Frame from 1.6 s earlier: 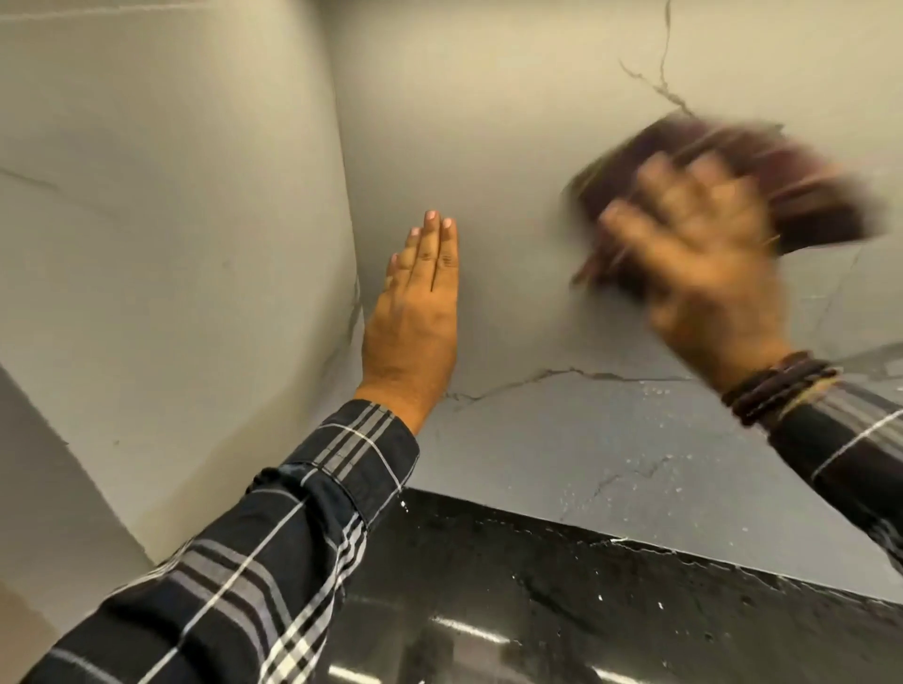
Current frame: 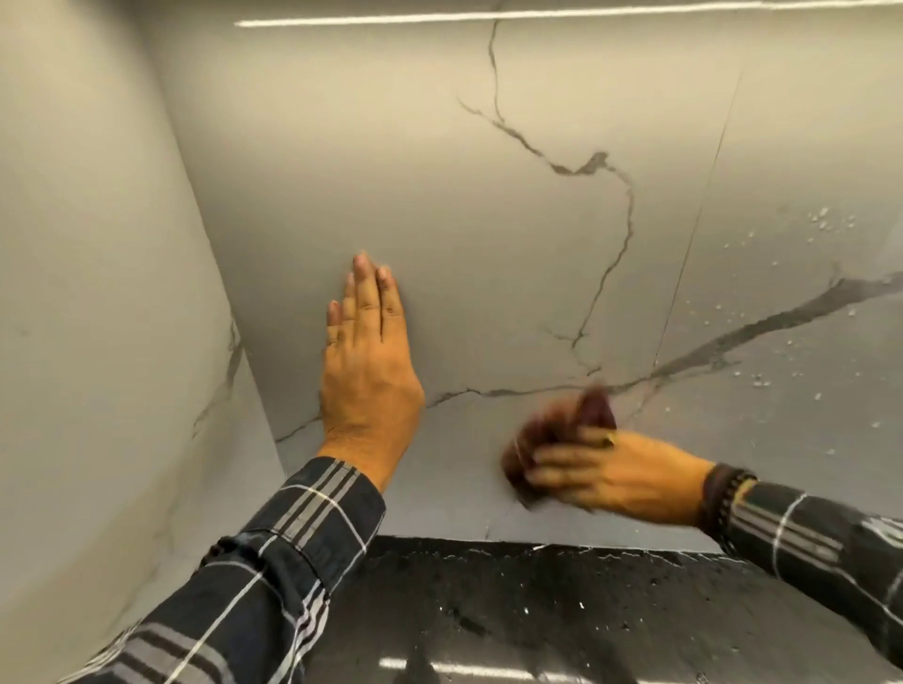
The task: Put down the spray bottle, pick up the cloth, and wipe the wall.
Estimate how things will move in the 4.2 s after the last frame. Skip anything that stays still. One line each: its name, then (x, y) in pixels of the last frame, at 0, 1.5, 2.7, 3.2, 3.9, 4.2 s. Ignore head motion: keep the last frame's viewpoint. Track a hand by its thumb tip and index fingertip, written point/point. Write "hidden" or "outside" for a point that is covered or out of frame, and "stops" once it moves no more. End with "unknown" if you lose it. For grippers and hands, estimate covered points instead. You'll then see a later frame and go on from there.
maroon checked cloth: (557, 437) (591, 428) (681, 486) (870, 260) outside outside
left hand: (376, 353)/(385, 266) (502, 345)/(532, 273) (530, 354)/(532, 278) (536, 361)/(533, 284) (714, 301)/(724, 213) (711, 306)/(726, 215)
right hand: (595, 398)/(544, 389) (587, 479)/(552, 461) (731, 478)/(758, 494) (834, 319)/(790, 318) outside outside/(899, 322)

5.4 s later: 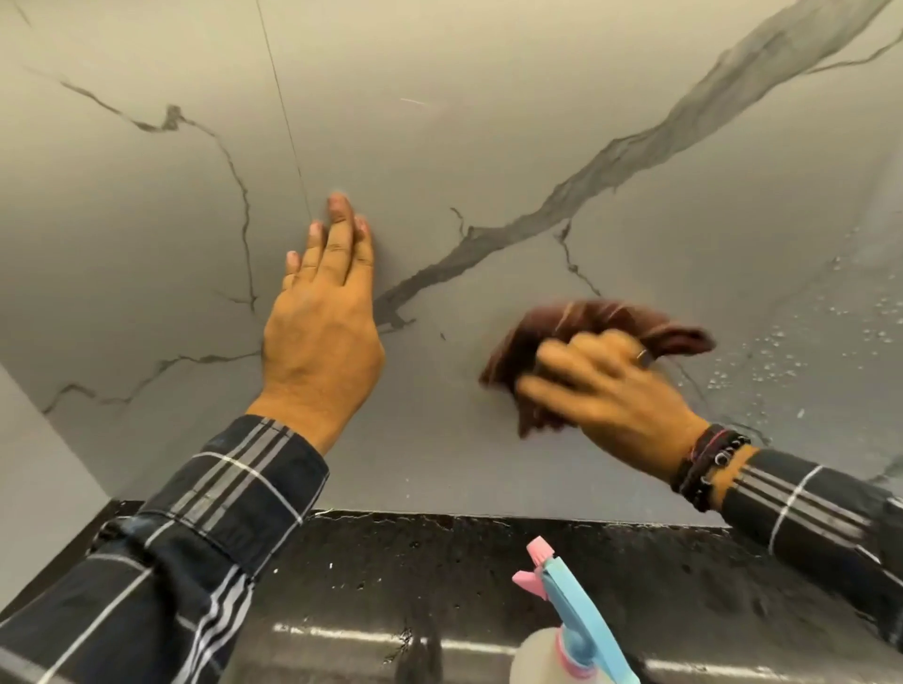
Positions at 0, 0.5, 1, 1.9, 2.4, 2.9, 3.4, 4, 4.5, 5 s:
maroon checked cloth: (578, 346) (673, 366) (559, 466) (872, 302) (742, 327) (859, 342) (835, 390) outside outside outside
left hand: (335, 310)/(345, 220) (457, 373)/(495, 305) (449, 371)/(492, 303) (505, 351)/(556, 280) (504, 355)/(554, 284) (514, 361)/(552, 286) (676, 329)/(748, 214) (684, 379)/(762, 223) (695, 380)/(755, 222) (697, 383)/(751, 224)
right hand: (573, 371)/(542, 369) (634, 406)/(610, 403) (609, 535)/(592, 533) (814, 349)/(795, 312) (660, 387)/(630, 366) (808, 379)/(815, 335) (818, 445)/(818, 393) outside outside outside/(860, 128)

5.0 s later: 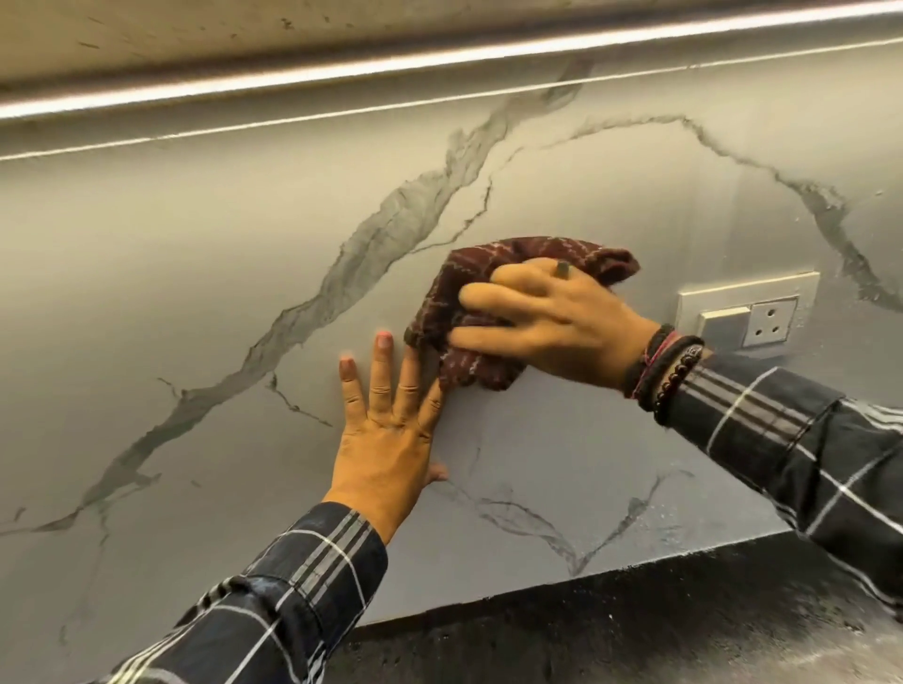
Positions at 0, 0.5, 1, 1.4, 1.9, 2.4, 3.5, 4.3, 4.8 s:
maroon checked cloth: (501, 289) (526, 146) (598, 153) (407, 179) (758, 120) (854, 132) (818, 331) (784, 423) (722, 483)
left hand: (446, 478)/(436, 350) (445, 488)/(437, 355) (442, 494)/(434, 352) (457, 453)/(433, 350) (459, 472)/(431, 349) (484, 426)/(527, 320) (573, 349)/(682, 200) stops
right hand: (498, 287)/(464, 286) (525, 186)/(480, 134) (580, 218)/(540, 148) (405, 242)/(346, 230) (790, 156)/(759, 80) (896, 171)/(863, 109) (799, 360)/(776, 337) (766, 456)/(751, 415) (730, 491)/(700, 468)

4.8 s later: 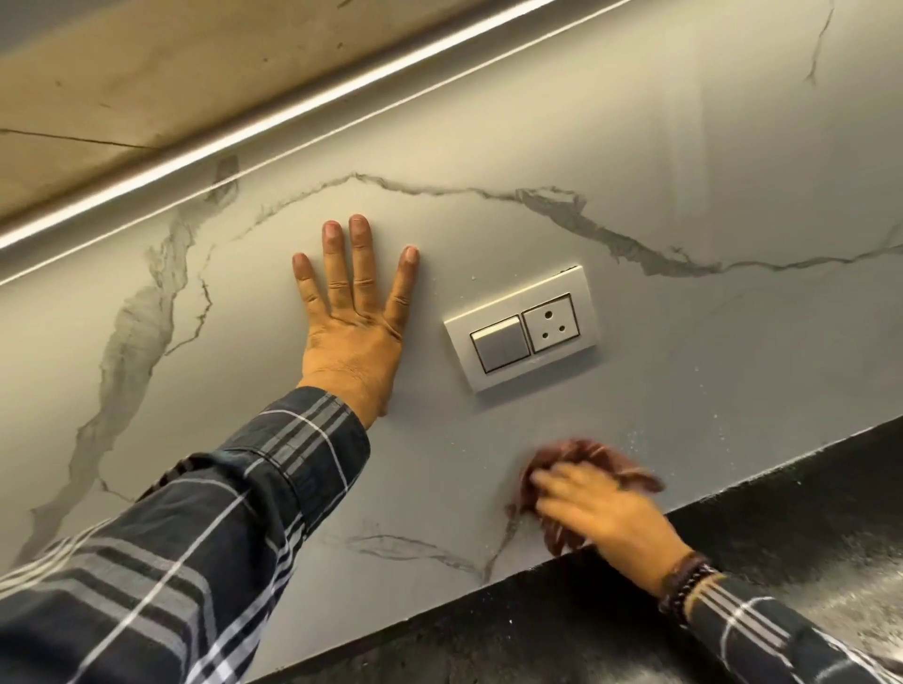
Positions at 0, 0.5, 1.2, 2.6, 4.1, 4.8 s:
maroon checked cloth: (576, 479) (562, 508) (482, 419) (492, 564) (718, 275) (705, 222)
left hand: (367, 391)/(393, 245) (369, 383)/(398, 253) (391, 408)/(400, 257) (400, 417)/(404, 260) (394, 439)/(415, 271) (386, 448)/(416, 276)
right hand: (588, 486)/(551, 469) (555, 534)/(524, 525) (470, 456)/(438, 446) (501, 596)/(490, 557) (730, 278)/(717, 265) (707, 226)/(689, 199)

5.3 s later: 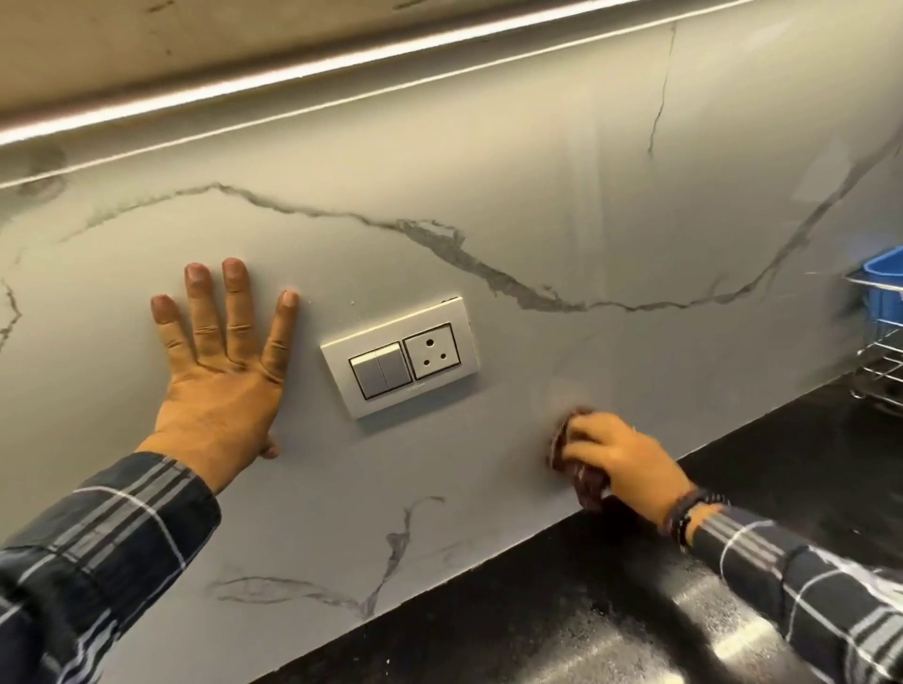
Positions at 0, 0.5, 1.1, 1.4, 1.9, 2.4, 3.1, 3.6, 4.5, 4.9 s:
maroon checked cloth: (578, 458) (523, 224) (428, 146) (255, 169) (377, 253) (243, 222) (24, 541) outside outside outside
left hand: (251, 479)/(286, 296) (264, 475)/(278, 295) (267, 428)/(268, 287) (283, 420)/(255, 288) (189, 419)/(166, 317) outside outside outside unknown
right hand: (586, 466)/(568, 453) (513, 256)/(494, 240) (393, 174)/(368, 120) (228, 215)/(213, 219) (350, 289)/(330, 234) (238, 239)/(183, 186) (20, 548)/(31, 550) outside outside outside

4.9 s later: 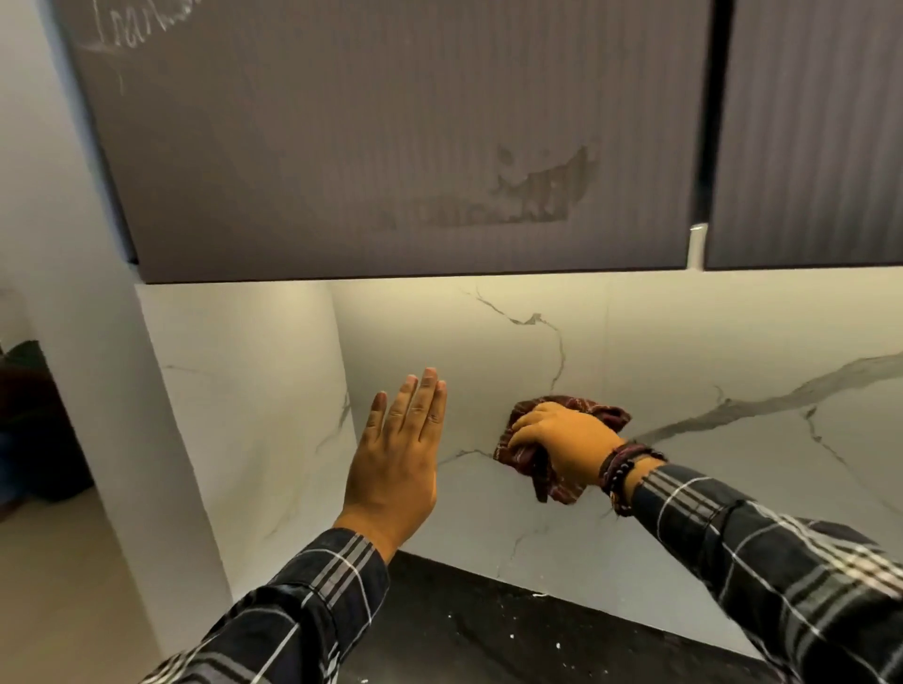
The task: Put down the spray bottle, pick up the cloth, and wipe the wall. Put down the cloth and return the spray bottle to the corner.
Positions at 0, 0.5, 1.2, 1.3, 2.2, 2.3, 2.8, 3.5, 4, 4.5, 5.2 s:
maroon checked cloth: (550, 444) (562, 389) (586, 408) (601, 476) (580, 489) (571, 488) (610, 389) (609, 430) (515, 528) outside outside
left hand: (412, 453)/(426, 383) (415, 471)/(433, 408) (450, 470)/(470, 407) (452, 469)/(472, 404) (466, 481)/(485, 421) (472, 483)/(489, 424) (511, 463)/(529, 400) (510, 465)/(531, 407) (408, 517)/(420, 460) (407, 607)/(415, 543) (511, 646)/(520, 574)
right hand: (531, 448)/(505, 430) (589, 392)/(567, 382) (629, 429)/(586, 410) (627, 473)/(578, 452) (610, 485)/(567, 453) (604, 483)/(562, 441) (661, 420)/(639, 358) (649, 416)/(615, 364) (540, 513)/(514, 481) outside/(527, 662) outside

